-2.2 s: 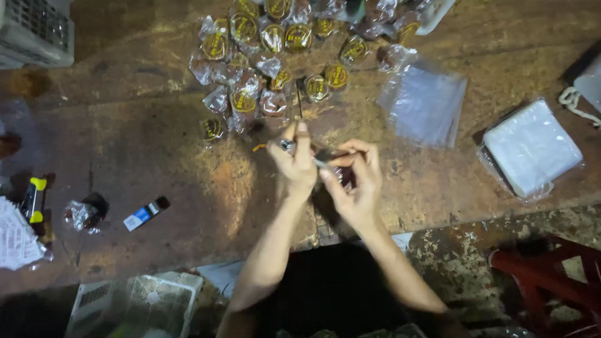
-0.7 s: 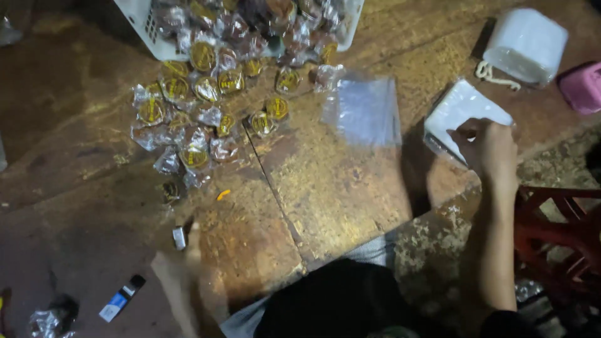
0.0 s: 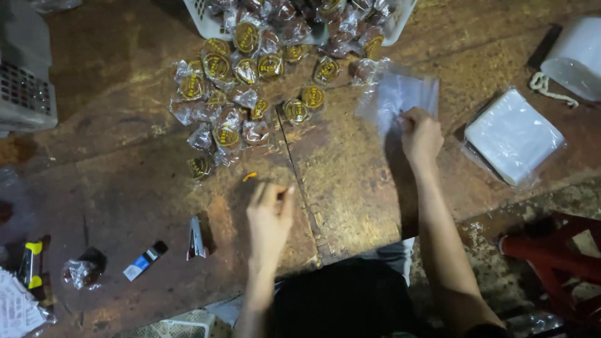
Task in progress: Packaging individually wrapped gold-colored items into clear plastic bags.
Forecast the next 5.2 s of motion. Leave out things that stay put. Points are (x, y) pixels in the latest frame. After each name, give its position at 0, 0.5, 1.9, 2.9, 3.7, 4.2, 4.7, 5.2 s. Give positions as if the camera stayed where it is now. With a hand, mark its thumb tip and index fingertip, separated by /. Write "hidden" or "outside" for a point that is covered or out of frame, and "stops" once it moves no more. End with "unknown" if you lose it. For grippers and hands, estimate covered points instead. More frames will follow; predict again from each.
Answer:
thin stack of clear bags: (406, 100) (339, 112) (360, 133) stops
clear plastic bag: hidden (398, 143) (413, 145) (413, 145) (384, 189) (410, 131) (328, 179) (315, 192)
wrapped gold-label sweet: (313, 97) (313, 97) hidden (322, 119) (342, 113) stops
wrapped gold-label sweet: hidden hidden hidden (274, 189) (275, 179) (303, 115) (310, 92) (310, 92)
left hand: (294, 192)/(289, 195) (336, 193)/(315, 152) (268, 138)/(266, 121) (280, 191)/(268, 177) (286, 185)/(267, 162) (306, 126)/(301, 108) (292, 163)/(275, 151) (284, 182)/(271, 161)
right hand: (402, 121)/(405, 118) (404, 158)/(405, 154) (283, 84)/(287, 75) (318, 139)/(325, 109) (364, 203)/(372, 172) (422, 141)/(420, 139) (334, 176)/(343, 178) (369, 199)/(367, 196)

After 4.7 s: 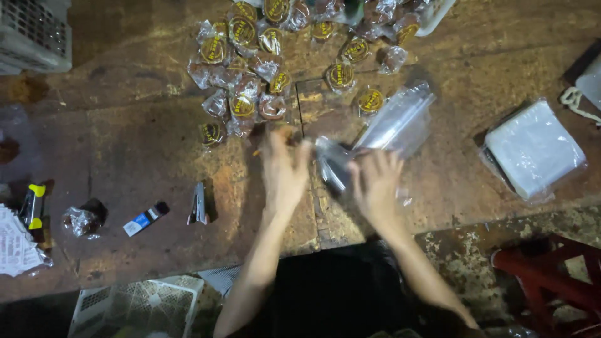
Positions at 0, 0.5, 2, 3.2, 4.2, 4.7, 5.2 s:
clear plastic bag: (343, 167) (327, 178) (361, 168) (403, 163) (432, 140) (317, 165) (511, 115)
wrapped gold-label sweet: hidden hidden (261, 170) (266, 158) (260, 160) (267, 179) (310, 221)
left hand: (309, 145)/(293, 131) (296, 164)/(285, 140) (263, 171)/(256, 160) (282, 172)/(278, 159) (277, 178)/(278, 161) (269, 177)/(263, 164) (308, 222)/(322, 178)
right hand: (349, 164)/(357, 168) (378, 192)/(377, 190) (265, 12)/outside (351, 183)/(373, 174) (562, 135)/(572, 124) (375, 164)/(375, 156) (540, 179)/(547, 143)

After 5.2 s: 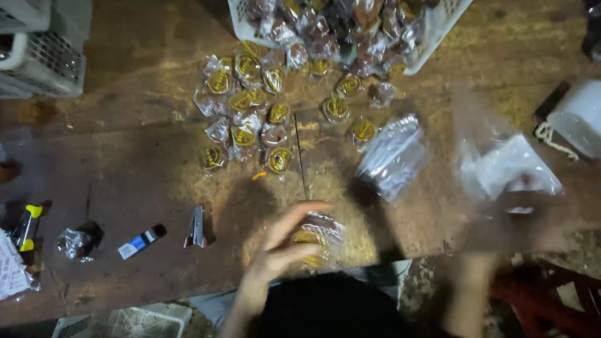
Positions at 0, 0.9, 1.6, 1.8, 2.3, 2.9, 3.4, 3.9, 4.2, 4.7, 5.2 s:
clear plastic bag: (493, 150) (370, 189) (355, 183) (354, 174) (353, 180) (354, 176) (343, 182) (347, 173) (347, 173) (347, 173) (347, 168)
wrapped gold-label sweet: (313, 242) (332, 209) (330, 188) (334, 186) (340, 182) (349, 160) stops
wrapped gold-label sweet: hidden hidden hidden hidden hidden hidden hidden hidden hidden (225, 73) (282, 150)
wrapped brown sweet: (274, 135) (274, 135) (274, 135) (274, 135) (274, 135) (274, 135) (274, 135) (308, 147) (330, 155) (362, 175) (354, 164)
left hand: (311, 244)/(324, 202) (337, 213)/(323, 186) (334, 188)/(312, 169) (336, 191)/(318, 170) (343, 188)/(327, 189) (351, 174)/(353, 156) (270, 153)/(274, 140) (230, 132)/(217, 115) (270, 117)/(248, 100) (248, 94)/(236, 72) (279, 153)/(282, 130)
right hand: (523, 208)/(526, 176) (357, 199)/(355, 196) (350, 203)/(352, 203) (351, 205)/(358, 200) (345, 207)/(372, 199) (361, 213)/(366, 213) (353, 173)/(351, 171) (274, 150)/(272, 123) (341, 135)/(334, 139) (366, 180)/(372, 159) (355, 173)/(372, 156)

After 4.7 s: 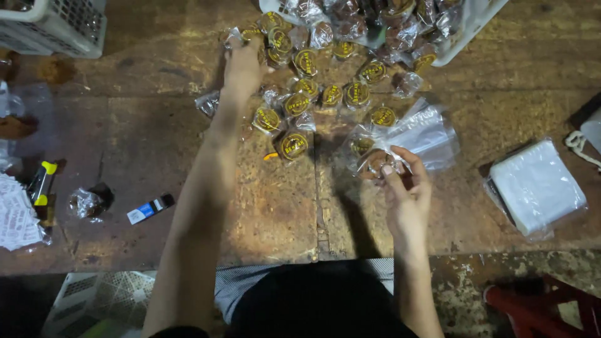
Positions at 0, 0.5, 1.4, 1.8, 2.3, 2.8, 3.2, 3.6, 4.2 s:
clear plastic bag: (359, 155) (361, 151) (365, 146) (366, 161) (370, 159) (367, 133) (351, 128) (353, 139) (347, 165)
wrapped gold-label sweet: (361, 146) (361, 146) (361, 146) (361, 146) (369, 147) (342, 158) (335, 154) (336, 150) (344, 138)
wrapped gold-label sweet: (246, 42) (300, 129) (328, 191) (344, 174) (364, 179) (363, 169) (357, 161) (359, 154) (366, 145)
wrapped brown sweet: (380, 163) (374, 151) hidden hidden hidden hidden hidden hidden hidden
left hand: (268, 67)/(257, 43) (296, 133)/(302, 108) (333, 204)/(326, 181) (353, 181)/(329, 153) (360, 177)/(339, 142) (359, 169)/(338, 143) (352, 164)/(331, 142) (345, 207)/(352, 197) (370, 178)/(366, 166)
right hand: (384, 169)/(393, 148) (372, 161)/(393, 145) (363, 174)/(368, 176) (363, 188)/(364, 186) (391, 146)/(384, 139) (353, 193)/(383, 161) (355, 202)/(357, 201) (357, 192)/(366, 210) (351, 219)/(350, 220)

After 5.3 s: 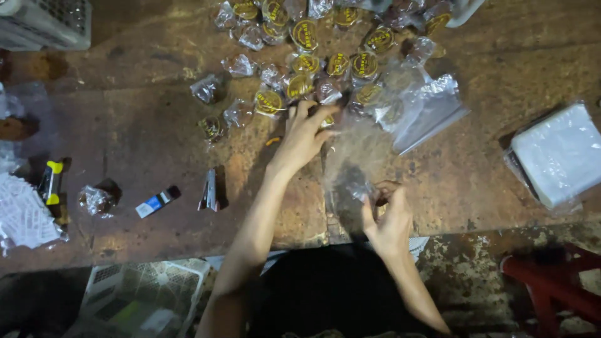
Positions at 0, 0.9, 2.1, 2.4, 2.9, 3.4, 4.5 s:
thin stack of clear bags: (424, 113) (424, 113) (424, 113) (424, 113) (424, 113) (439, 99) (449, 103)
clear plastic bag: (357, 160) (356, 166) (356, 151) (363, 145) (358, 147) (351, 153) (354, 142)
left hand: (326, 130)/(332, 109) (341, 104)/(341, 92) (342, 200)/(349, 191) (363, 154)/(364, 135) (363, 143)/(347, 131) (353, 139)/(347, 142) (357, 144)/(349, 130)
right hand: (366, 197)/(380, 188) (365, 198)/(371, 188) (344, 186)/(343, 185) (356, 180)/(356, 182) (326, 208)/(326, 212) (372, 116)/(375, 111) (376, 108)/(365, 84)

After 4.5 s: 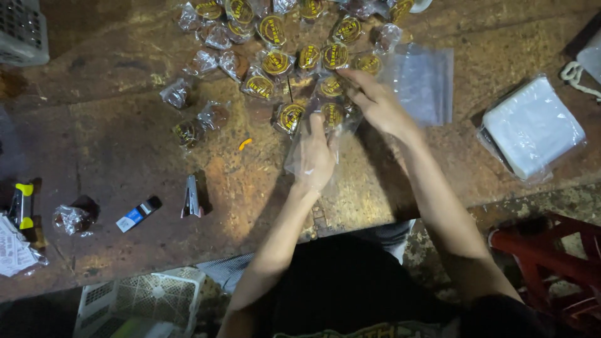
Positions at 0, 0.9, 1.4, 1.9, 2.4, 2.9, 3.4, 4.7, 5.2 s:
clear plastic bag: (322, 131) (317, 133) (322, 138) (321, 124) (321, 124) (321, 124) (321, 124) (345, 120) (347, 126)
wrapped gold-label sweet: (259, 86) (259, 86) (259, 86) (242, 90) (284, 147) (249, 139) (244, 153) (334, 159) (346, 135)
left hand: (334, 135)/(325, 122) (334, 140)/(329, 126) (299, 129)/(309, 130) (244, 94)/(229, 85) (293, 151)/(285, 132) (263, 139)/(240, 122) (252, 154)/(243, 134) (332, 171)/(337, 157) (347, 140)/(334, 141)
right hand: (349, 97)/(336, 74) (330, 108)/(321, 89) (314, 112)/(315, 90) (331, 64)/(339, 43) (286, 167)/(291, 131) (292, 89)/(290, 71) (273, 100)/(272, 91) (333, 179)/(333, 184) (337, 191)/(334, 198)

